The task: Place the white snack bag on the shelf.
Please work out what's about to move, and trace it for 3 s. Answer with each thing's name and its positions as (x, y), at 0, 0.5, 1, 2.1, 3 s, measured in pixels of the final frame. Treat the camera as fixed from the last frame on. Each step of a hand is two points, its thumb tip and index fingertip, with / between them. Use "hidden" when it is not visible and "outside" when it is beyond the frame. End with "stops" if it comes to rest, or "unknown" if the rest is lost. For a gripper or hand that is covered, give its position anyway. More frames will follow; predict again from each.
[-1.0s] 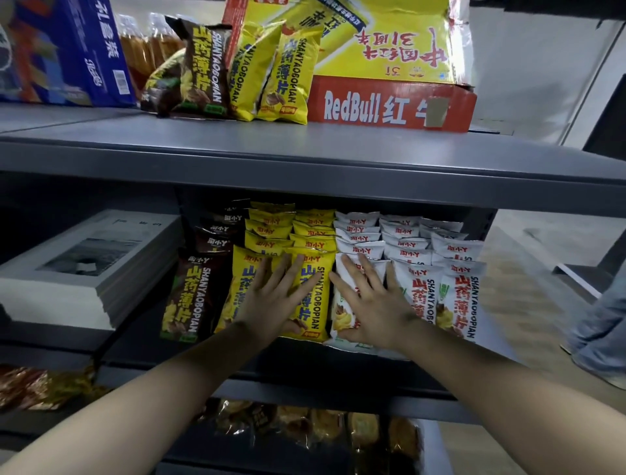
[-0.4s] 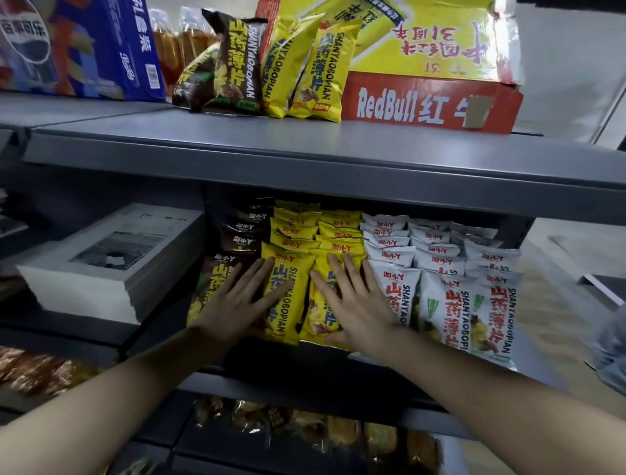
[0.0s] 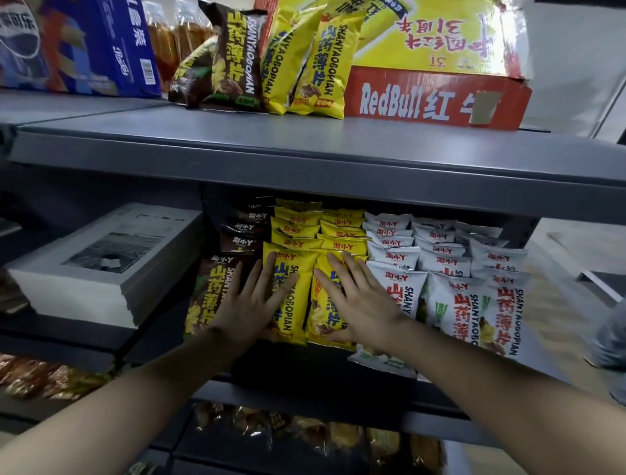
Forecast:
brown snack bag: (210, 296) (221, 299) (235, 291) stops
left hand: (270, 357)/(286, 270) (219, 337)/(215, 276) (235, 336)/(232, 272) (374, 373)/(407, 297) (452, 381)/(472, 300)
right hand: (326, 348)/(325, 270) (274, 338)/(274, 271) (279, 339)/(279, 273) (444, 383)/(435, 301) (477, 317)/(517, 269)

